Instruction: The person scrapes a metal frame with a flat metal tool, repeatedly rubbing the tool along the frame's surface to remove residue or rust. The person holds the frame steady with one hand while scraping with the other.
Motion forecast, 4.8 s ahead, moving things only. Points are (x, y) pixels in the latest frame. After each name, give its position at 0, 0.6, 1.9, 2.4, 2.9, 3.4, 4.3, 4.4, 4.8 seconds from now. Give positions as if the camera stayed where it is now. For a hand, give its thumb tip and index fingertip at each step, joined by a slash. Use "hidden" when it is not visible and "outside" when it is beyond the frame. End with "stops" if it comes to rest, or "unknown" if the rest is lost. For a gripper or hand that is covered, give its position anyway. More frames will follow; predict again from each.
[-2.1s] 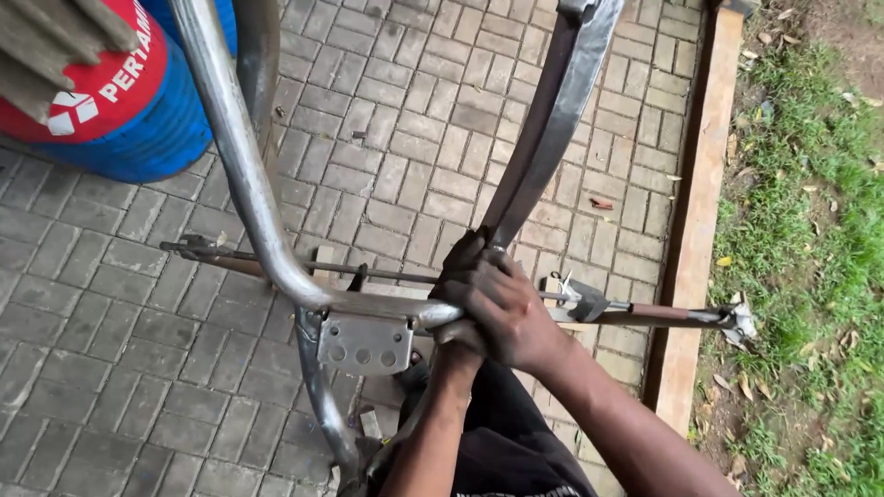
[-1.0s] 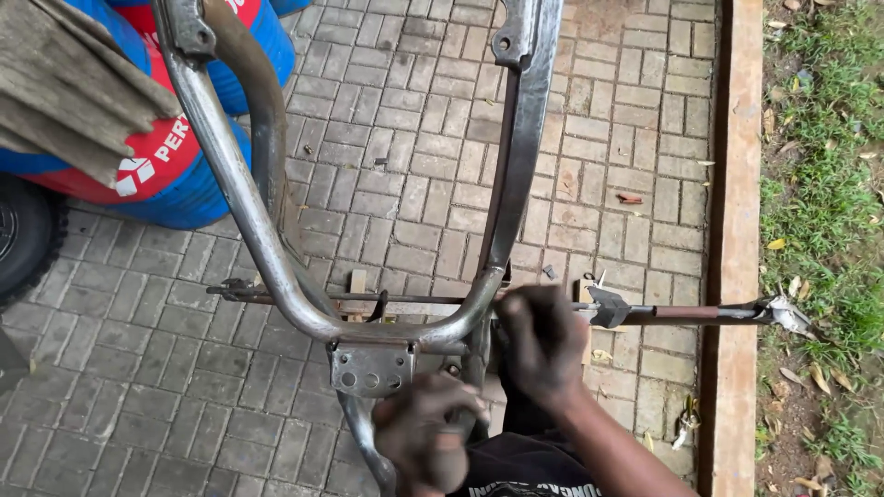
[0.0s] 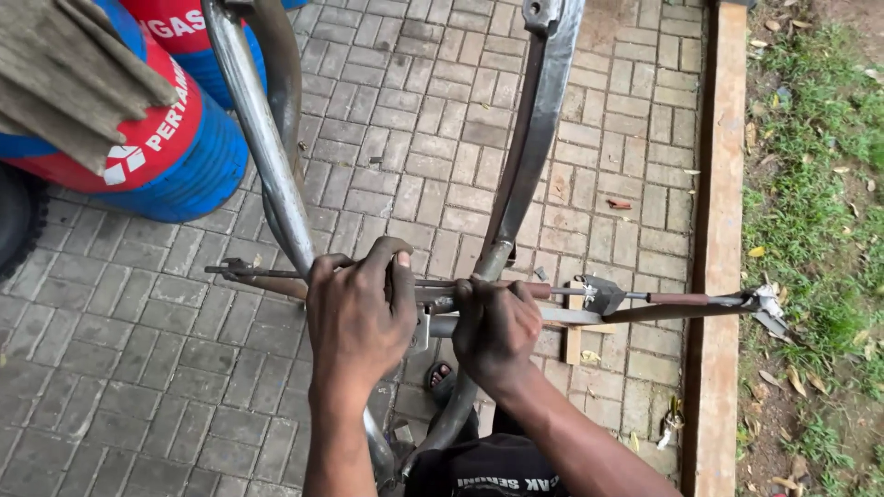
reddish-brown sandpaper piece: hidden hidden (768, 317) (777, 309) (739, 318) (688, 304) (580, 276) stops
left hand: (404, 259)/(412, 262) (406, 264)/(409, 259) (681, 331)/(676, 326) (680, 313)/(676, 329) (687, 331)/(672, 321) (628, 318)/(623, 317) (526, 280)/(537, 265) (525, 275)/(538, 266) (536, 279)/(533, 272)
right hand: (473, 275)/(476, 296) (580, 300)/(577, 317) (722, 326)/(703, 325) (706, 330)/(695, 295) (686, 319)/(676, 315) (658, 315)/(649, 316) (584, 288)/(569, 280) (583, 295)/(562, 288) (560, 307)/(557, 291)

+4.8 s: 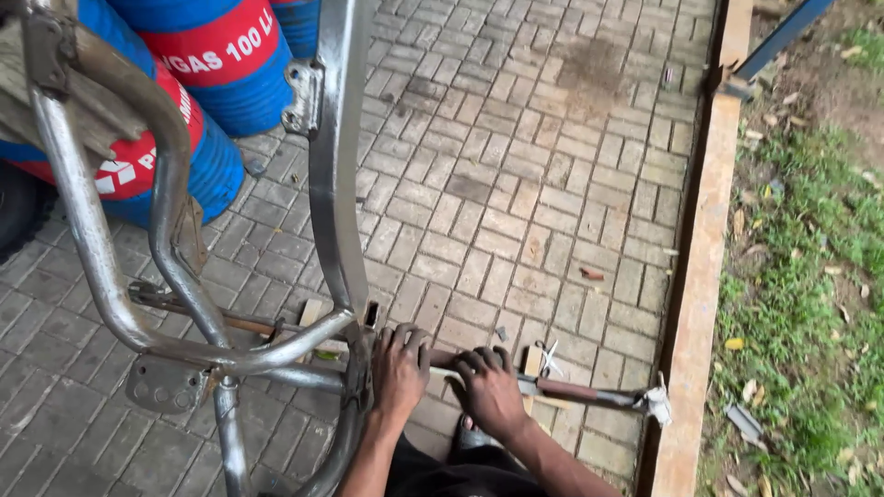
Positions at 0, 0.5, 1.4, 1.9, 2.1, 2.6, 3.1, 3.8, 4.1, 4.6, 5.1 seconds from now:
dark gray sandpaper piece: hidden (493, 365) (459, 395) (453, 400) (436, 401) (364, 376) (306, 336) (330, 304) stops
left hand: (430, 348)/(430, 339) (433, 380)/(428, 349) (430, 422)/(434, 415) unknown
right hand: (447, 381)/(451, 363) (484, 382)/(480, 358) (464, 390)/(451, 392) (448, 392)/(446, 393) (431, 390)/(430, 394) (343, 383)/(367, 373) (312, 335)/(311, 341) (313, 330)/(308, 327) (319, 327)/(317, 322) (319, 326)/(315, 329) (322, 322)/(322, 318)

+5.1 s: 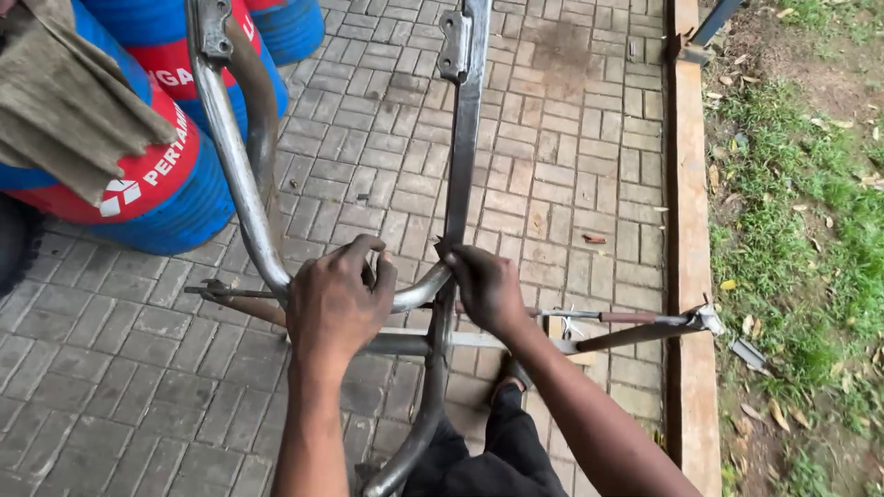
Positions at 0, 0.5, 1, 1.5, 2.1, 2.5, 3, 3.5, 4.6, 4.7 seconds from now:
dark gray sandpaper piece: (445, 251) (481, 377) (497, 385) (475, 276) (443, 288) stops
left hand: (381, 262)/(382, 257) (454, 269)/(416, 241) (448, 273)/(407, 232) (430, 268)/(404, 234) (426, 257)/(394, 229) (421, 256)/(389, 230) (413, 248)/(392, 238) (421, 267)/(403, 254) (383, 241)/(385, 237) (378, 238)/(384, 245)
right hand: (440, 265)/(436, 263) (481, 381)/(493, 399) (499, 388)/(496, 399) (468, 283)/(482, 266) (446, 291)/(441, 270) (449, 300)/(444, 266) (424, 322)/(411, 286) (461, 300)/(437, 276) (459, 314)/(435, 311) (459, 317)/(452, 314)

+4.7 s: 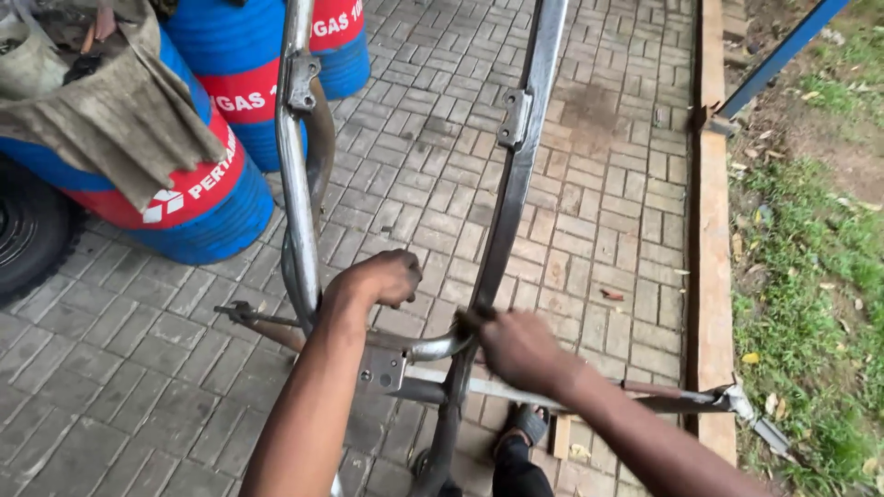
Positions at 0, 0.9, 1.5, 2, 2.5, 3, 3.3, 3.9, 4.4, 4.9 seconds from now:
dark gray sandpaper piece: (467, 320) (440, 336) (462, 311) (444, 325) hidden hidden hidden (467, 334) (460, 347) hidden
left hand: (405, 271)/(409, 277) (425, 272)/(410, 265) (448, 278)/(417, 253) (441, 278)/(415, 257) (460, 286)/(422, 257) (466, 302)/(434, 270) stops
right hand: (480, 356)/(472, 352) (489, 349)/(444, 319) (491, 336)/(450, 300) (484, 349)/(448, 308) (472, 350)/(450, 307) (481, 354)/(483, 320) (482, 351)/(479, 361) (450, 331)/(450, 325) (455, 331)/(444, 340) (464, 342)/(450, 343)

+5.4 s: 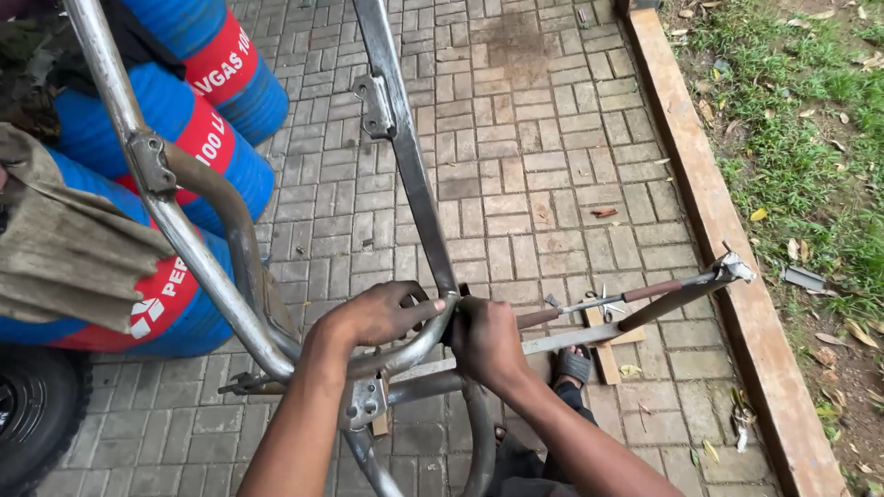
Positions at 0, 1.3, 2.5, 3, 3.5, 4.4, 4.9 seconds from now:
left hand: (445, 305)/(413, 289) (436, 300)/(408, 287) (412, 300)/(404, 306) (401, 329)/(402, 292) (410, 312)/(399, 292) (416, 296)/(409, 297) (409, 294)/(404, 295)
right hand: (462, 328)/(452, 343) (474, 344)/(454, 325) (446, 338)/(431, 330) (464, 334)/(438, 320) (459, 364)/(418, 336) (423, 343)/(427, 342) (431, 327)/(431, 333)

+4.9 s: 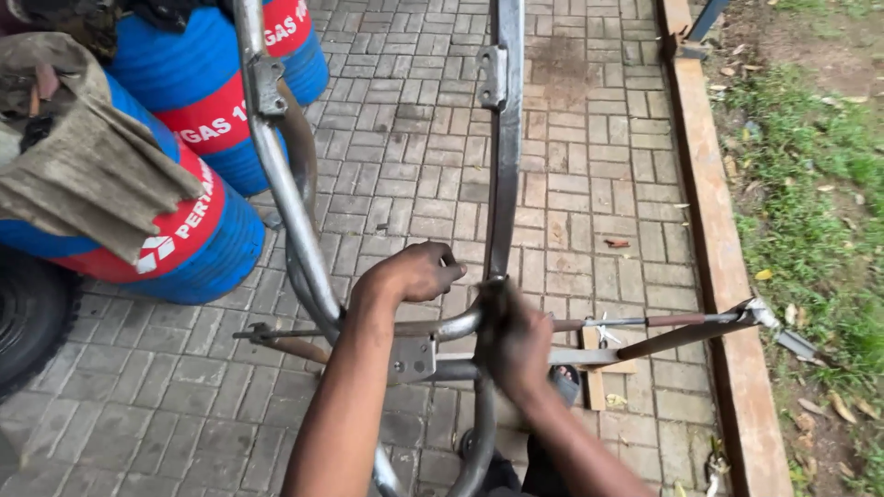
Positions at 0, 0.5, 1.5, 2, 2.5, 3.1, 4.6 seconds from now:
dark gray sandpaper piece: (490, 290) (482, 292) (493, 280) (444, 329) (453, 291) (440, 296) hidden
left hand: (453, 269)/(442, 272) (461, 275)/(446, 278) (421, 284)/(417, 283) (401, 281)/(409, 278) (412, 279)/(415, 280) (422, 273)/(417, 275) (424, 272)/(422, 273)
right hand: (476, 303)/(475, 309) (473, 293)/(471, 303) (479, 293)/(480, 305) (454, 319)/(454, 326) (449, 300)/(456, 315) (445, 303)/(454, 315) (462, 321)/(466, 309)

